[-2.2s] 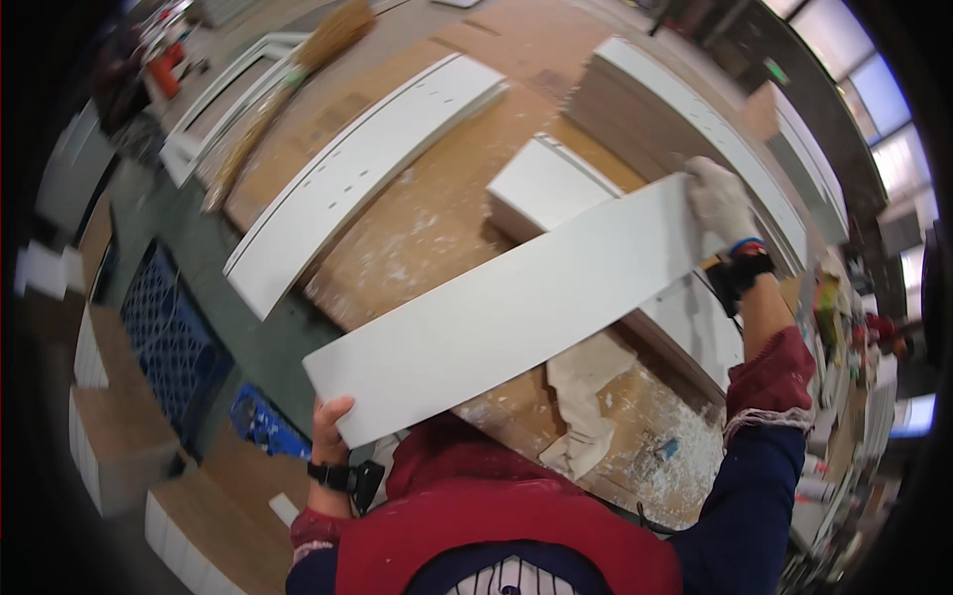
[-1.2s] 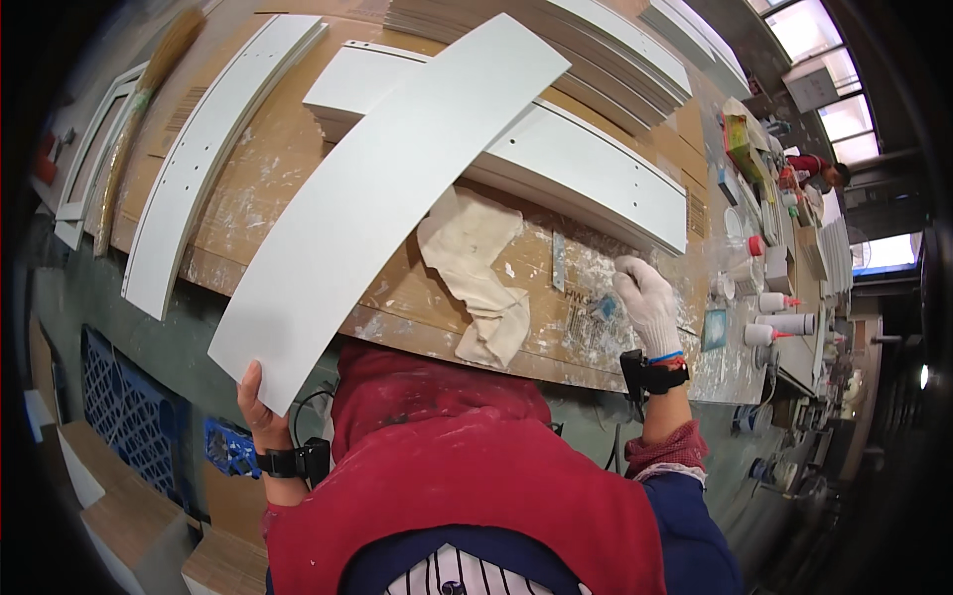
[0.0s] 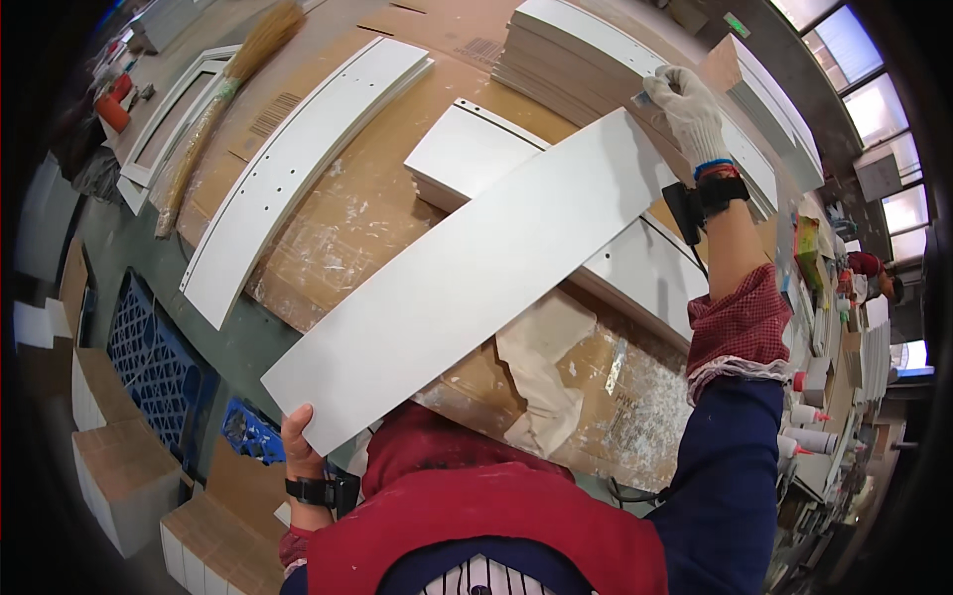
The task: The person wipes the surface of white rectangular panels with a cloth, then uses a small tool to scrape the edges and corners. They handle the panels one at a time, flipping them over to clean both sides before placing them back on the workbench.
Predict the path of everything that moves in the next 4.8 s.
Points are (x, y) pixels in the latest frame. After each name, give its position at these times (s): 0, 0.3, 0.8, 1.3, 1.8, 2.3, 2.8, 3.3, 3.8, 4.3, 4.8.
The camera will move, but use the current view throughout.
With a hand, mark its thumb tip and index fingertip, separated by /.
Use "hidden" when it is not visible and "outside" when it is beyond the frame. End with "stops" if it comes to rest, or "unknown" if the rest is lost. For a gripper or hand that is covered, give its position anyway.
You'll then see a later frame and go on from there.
white rectangular panel: (476, 268) (481, 271) (477, 270) (467, 267) (464, 259) (467, 264) (452, 290) (504, 365) (388, 231) (273, 168) (289, 151)
small blue sanding pad: (642, 98) (635, 104) (655, 102) (690, 181) (687, 179) (701, 235) (634, 394) stops
left hand: (304, 409)/(310, 374) (303, 414)/(312, 380) (301, 408)/(310, 376) (306, 405)/(312, 368) (304, 397)/(314, 368) (310, 401)/(317, 364) (304, 424)/(299, 368) (333, 452)/(333, 433) (251, 419)/(249, 382) (192, 322)/(193, 303) (200, 279)/(217, 293)
right hand: (648, 80)/(655, 85) (635, 82)/(645, 88) (648, 93)/(660, 91) (701, 163)/(702, 159) (691, 160)/(705, 157) (716, 209)/(712, 190) (644, 371)/(650, 344) (605, 331)/(580, 316) (402, 223)/(380, 226) (440, 331)/(429, 323) (560, 337)/(544, 333)

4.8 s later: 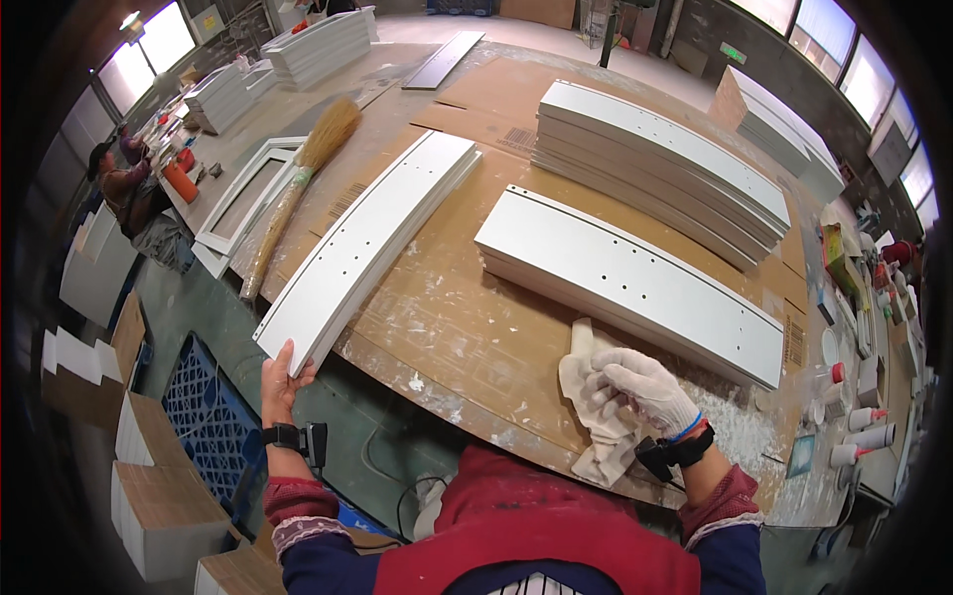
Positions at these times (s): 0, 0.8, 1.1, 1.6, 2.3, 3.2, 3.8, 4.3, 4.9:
white rectangular panel: (633, 275) (636, 277) (625, 289) (510, 334) (540, 344) (539, 368) (550, 359) (555, 344) (552, 348)
cream cloth: (599, 409) (599, 409) (599, 409) (599, 409) (617, 423) (641, 261) (641, 288) (602, 311) (559, 354)
left hand: (287, 337)/(301, 352) (485, 241)/(477, 234) (456, 257)/(458, 263) (350, 413)/(365, 393) (406, 458)/(413, 433) (415, 462)/(414, 434) (442, 450)/(448, 425) (486, 433)/(494, 401) (488, 440)/(491, 401)
right hand: (611, 368)/(598, 369) (759, 341)/(776, 340) (755, 330)/(767, 329) (680, 295)/(682, 279) (603, 402)/(598, 375) (621, 250)/(622, 238) (617, 266)/(616, 241) (584, 287)/(575, 259) (556, 339)/(540, 306)

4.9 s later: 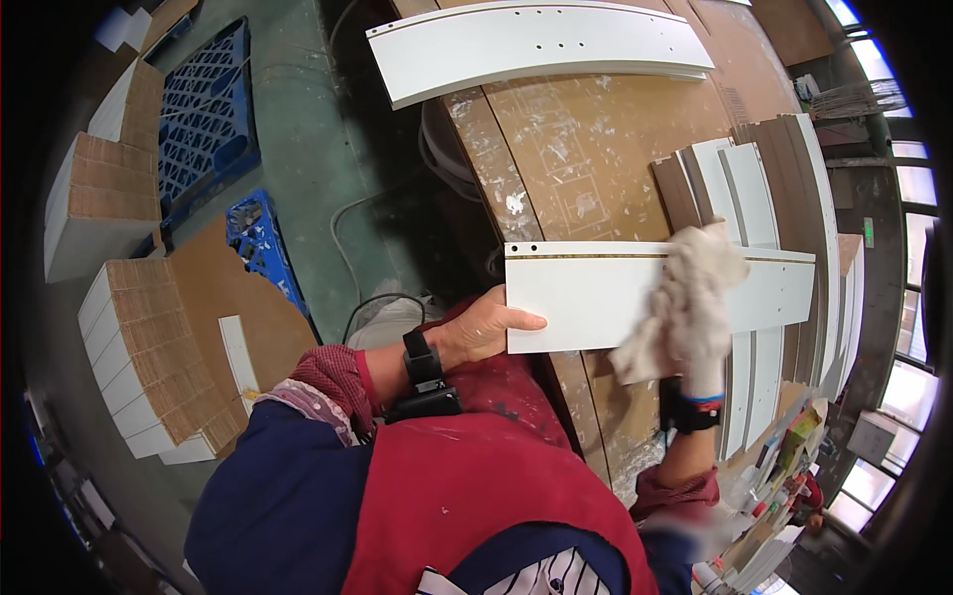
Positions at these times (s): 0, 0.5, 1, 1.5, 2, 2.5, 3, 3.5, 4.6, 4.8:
white rectangular panel: (677, 296) (678, 294) (669, 285) (671, 289) (684, 310) (690, 311) stops
cream cloth: (673, 305) (603, 380) (640, 406) stops
small blue sanding pad: (665, 433) (665, 433) (665, 433) (663, 429) (704, 400) (658, 295) (578, 266) (509, 251) (521, 256) (523, 263)
left hand: (546, 321)/(567, 281) (536, 301)/(556, 278) (525, 320)/(539, 290) (529, 330)/(543, 305) (550, 346)/(568, 305) (559, 345)/(579, 308) stops
right hand: (676, 288)/(690, 251) (578, 407)/(571, 374) (691, 418)/(704, 411) (654, 435)/(669, 430) (711, 406)/(711, 363) (672, 309)/(640, 250) (580, 295)/(580, 223) (529, 267)/(496, 232) (528, 272)/(517, 232) (543, 279)/(536, 232)

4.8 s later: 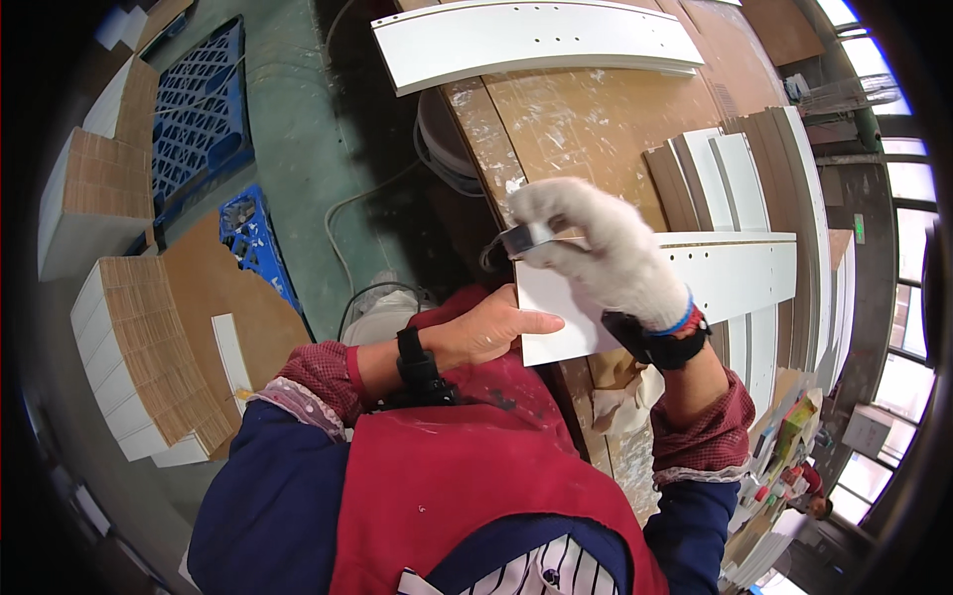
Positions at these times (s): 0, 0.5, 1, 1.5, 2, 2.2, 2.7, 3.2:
white rectangular panel: (685, 283) (674, 282) (668, 264) (664, 255) (667, 257) (675, 259) (655, 187) (636, 198)
small blue sanding pad: (524, 238) (698, 407) (629, 356) (620, 334) (624, 335) (632, 336) (685, 379) (686, 389)
left hand: (558, 325)/(574, 290) (534, 305)/(556, 286) (503, 321)/(519, 294) (467, 320)/(486, 278) (475, 289)/(518, 278) (503, 277)/(536, 270) (448, 221)/(458, 191) (452, 231)/(464, 202)
right hand: (543, 256)/(535, 208) (701, 414)/(713, 383) (623, 367)/(637, 332) (617, 344)/(627, 310) (621, 347)/(632, 306) (631, 350)/(641, 306) (683, 388)/(690, 357) (684, 395)/(692, 368)

